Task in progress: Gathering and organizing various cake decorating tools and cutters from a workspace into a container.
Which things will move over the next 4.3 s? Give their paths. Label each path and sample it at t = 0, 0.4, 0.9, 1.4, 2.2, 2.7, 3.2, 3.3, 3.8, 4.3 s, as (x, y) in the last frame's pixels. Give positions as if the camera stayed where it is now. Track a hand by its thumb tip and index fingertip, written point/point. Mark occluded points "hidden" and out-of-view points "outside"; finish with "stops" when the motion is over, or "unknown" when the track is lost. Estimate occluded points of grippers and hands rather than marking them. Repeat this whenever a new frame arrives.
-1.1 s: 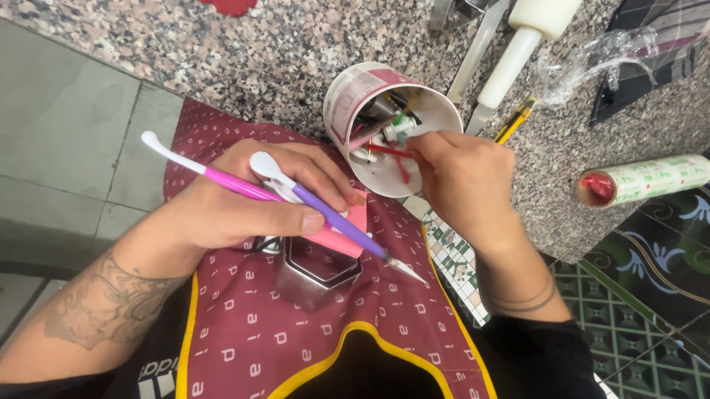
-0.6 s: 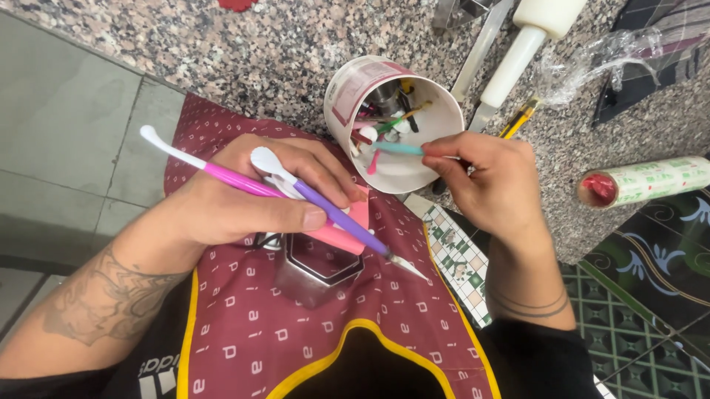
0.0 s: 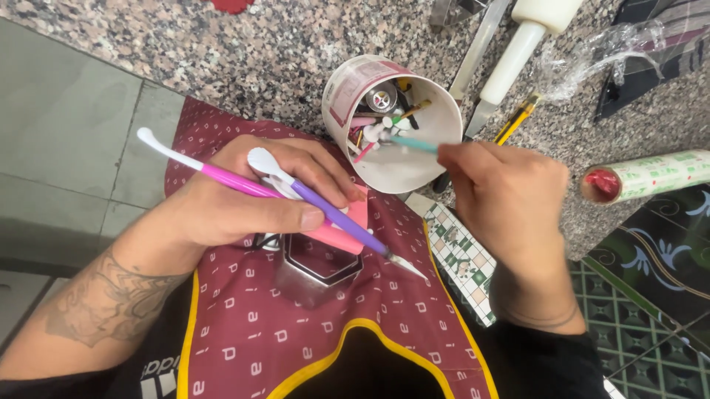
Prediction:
bunch of pink and purple modelling tools, pink mold and metal hexagon cutters: (316, 223) (313, 224) (315, 228) (319, 230) (316, 233) (275, 259) (305, 286) (305, 287) (282, 289) (310, 296)
small white plunger cutter: hidden hidden hidden hidden hidden (419, 152) (439, 244) (441, 254) (424, 249) (406, 243)
left hand: (311, 224)/(335, 209) (310, 228)/(334, 210) (311, 227)/(334, 213) (311, 228)/(335, 214) (311, 231)/(334, 217) (276, 262)/(306, 245) (298, 290)/(318, 280) (300, 290)/(319, 278) (276, 290)/(299, 278) unknown
right hand: (445, 158)/(439, 153) (437, 156)/(437, 148) (444, 140)/(451, 138) (427, 143)/(428, 139) (381, 147)/(391, 141) (414, 174)/(428, 167) (429, 251)/(473, 232) (429, 258)/(470, 252) (419, 267)/(438, 262) (412, 256)/(446, 236)

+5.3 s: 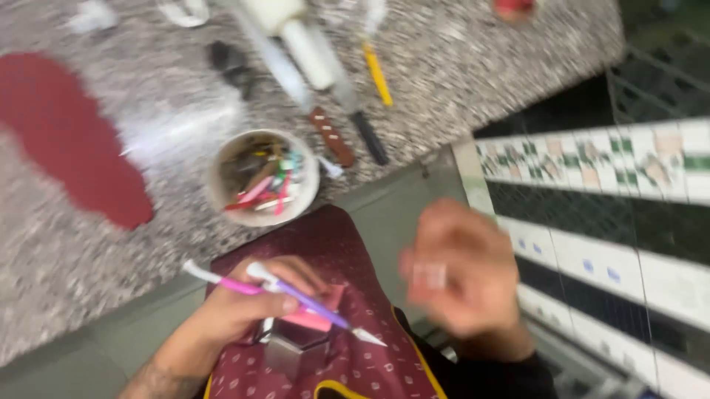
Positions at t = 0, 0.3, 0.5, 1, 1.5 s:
bunch of pink and purple modelling tools, pink mold and metal hexagon cutters: (300, 314) (238, 337) (190, 363) (171, 343) (229, 197)
small white plunger cutter: (429, 276) (289, 117) (155, 23) hidden hidden
left hand: (290, 301)/(309, 290) (233, 335)/(253, 318) (184, 366)/(207, 342) (157, 344)/(180, 324) (217, 197)/(234, 186)
right hand: (418, 292)/(418, 277) (280, 134)/(273, 101) (147, 34)/(145, 11) (148, 3)/outside (353, 112)/(351, 100)

